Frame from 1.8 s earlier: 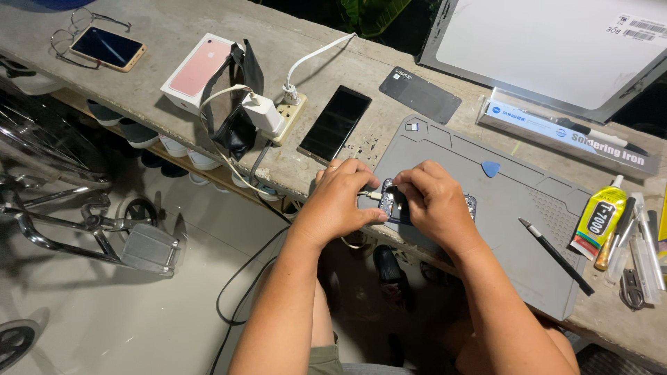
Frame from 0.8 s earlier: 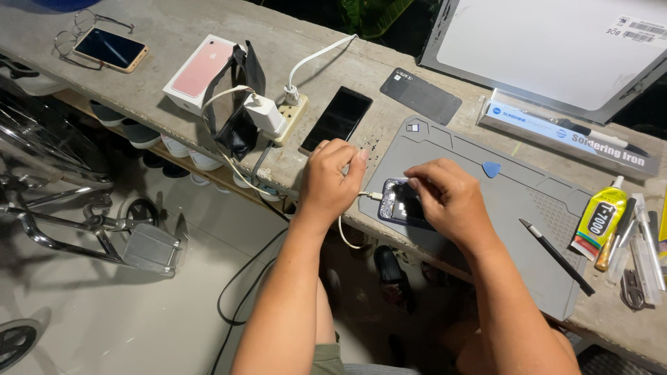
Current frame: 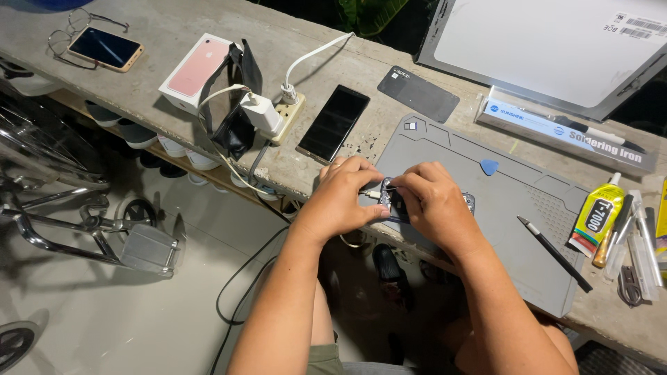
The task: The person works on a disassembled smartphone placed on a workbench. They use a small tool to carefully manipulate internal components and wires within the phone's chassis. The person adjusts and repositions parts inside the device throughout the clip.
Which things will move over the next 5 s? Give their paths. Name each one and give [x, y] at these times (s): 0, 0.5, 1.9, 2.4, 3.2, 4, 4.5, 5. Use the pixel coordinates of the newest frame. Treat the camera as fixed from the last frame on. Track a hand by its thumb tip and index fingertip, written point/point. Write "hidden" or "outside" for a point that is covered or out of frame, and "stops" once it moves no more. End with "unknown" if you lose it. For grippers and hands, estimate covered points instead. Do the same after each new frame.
left hand: [385, 214]/[381, 179] [384, 215]/[382, 183] [385, 216]/[381, 182] [385, 216]/[380, 183] [384, 215]/[381, 183] [387, 218]/[383, 180] [385, 217]/[379, 184] [385, 197]/[386, 183]

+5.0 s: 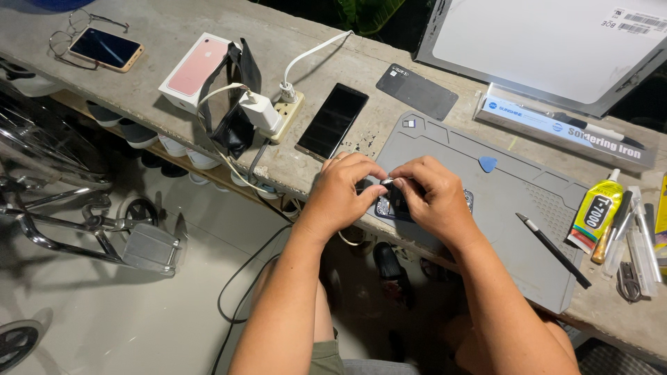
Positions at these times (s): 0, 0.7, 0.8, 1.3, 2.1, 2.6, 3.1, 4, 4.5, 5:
small thin metal tool: [388, 181] [404, 178] [400, 185] [393, 189] stops
left hand: [384, 195]/[385, 181] [370, 154]/[361, 161] [374, 153]/[365, 163] [374, 199]/[378, 173] [384, 222]/[380, 184] [384, 221]/[380, 183] [383, 220]/[380, 183] [382, 221]/[378, 187] [383, 207]/[383, 191] [381, 188]/[378, 190]
right hand: [397, 179]/[392, 178] [409, 176]/[403, 173] [408, 184]/[401, 180] [403, 190]/[395, 190] stops

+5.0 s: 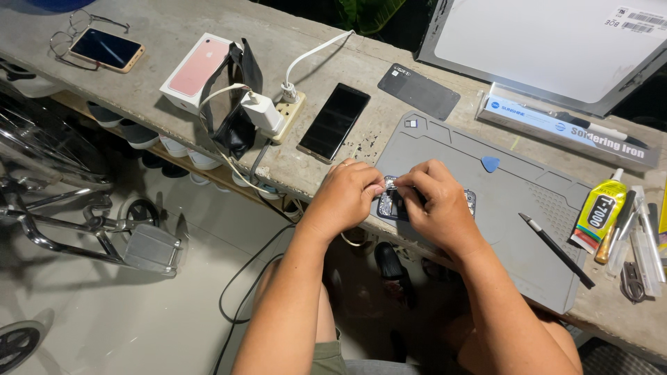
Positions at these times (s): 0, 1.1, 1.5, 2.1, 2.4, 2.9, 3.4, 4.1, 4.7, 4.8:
left hand: [383, 188]/[379, 190] [383, 187]/[380, 190] [382, 186]/[380, 189] [353, 158]/[343, 176] [364, 169]/[365, 143] [385, 225]/[383, 180] stops
right hand: [402, 188]/[398, 187] [395, 193]/[393, 193] [396, 190]/[396, 189] [399, 183]/[395, 177] [402, 185]/[392, 177] [407, 198]/[400, 193] [401, 196]/[395, 197] [400, 196]/[397, 201] [399, 194]/[395, 194] [398, 197]/[394, 196]

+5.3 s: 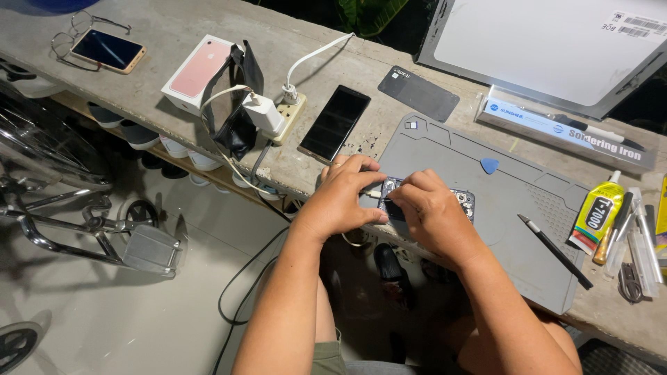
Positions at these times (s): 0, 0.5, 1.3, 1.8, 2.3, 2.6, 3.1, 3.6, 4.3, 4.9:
small thin metal tool: [390, 199] [390, 200] [388, 200] [390, 200] [390, 199] [391, 199] [393, 191] [394, 184] [395, 194] [390, 200]
left hand: [386, 222]/[384, 183] [387, 223]/[384, 183] [384, 223]/[384, 184] [383, 223]/[384, 183] [384, 223]/[384, 184] [384, 224]/[385, 183] [387, 222]/[389, 181] [387, 187]/[385, 186] [362, 167]/[367, 146] [381, 222]/[384, 182]
right hand: [399, 201]/[395, 203] [397, 199]/[394, 200] [394, 197]/[393, 203] [396, 198]/[396, 201] [395, 197]/[396, 198] [396, 198]/[397, 199] [398, 191]/[398, 191] [403, 184]/[396, 181] [404, 193]/[397, 190] [401, 203]/[395, 203]

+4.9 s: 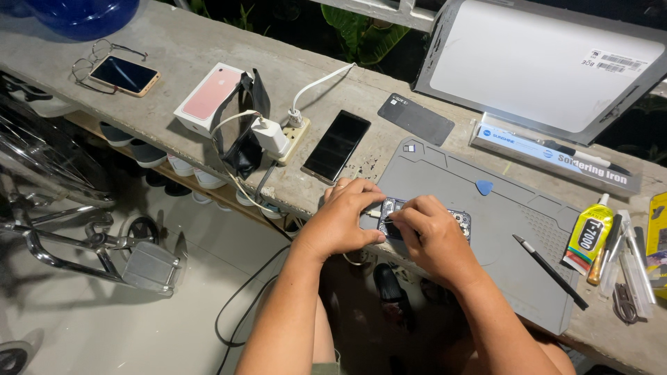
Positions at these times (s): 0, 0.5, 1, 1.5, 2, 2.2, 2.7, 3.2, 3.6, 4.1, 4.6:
small thin metal tool: [390, 221] [388, 221] [389, 221] [389, 222] [399, 206] [399, 206] [400, 220] [389, 225] stops
left hand: [381, 241]/[384, 203] [382, 241]/[384, 204] [383, 241]/[384, 205] [382, 242]/[383, 204] [393, 221]/[394, 202] [394, 211]/[395, 204] [376, 181]/[364, 190] [379, 245]/[384, 203] stops
right hand: [400, 223]/[395, 224] [398, 222]/[395, 227] [396, 219]/[394, 222] [397, 220]/[394, 221] [408, 205]/[402, 202] [407, 204]/[399, 201] [407, 220]/[402, 212] [399, 227]/[394, 227] [399, 226]/[393, 227] [398, 228]/[394, 229] [399, 228]/[394, 233]

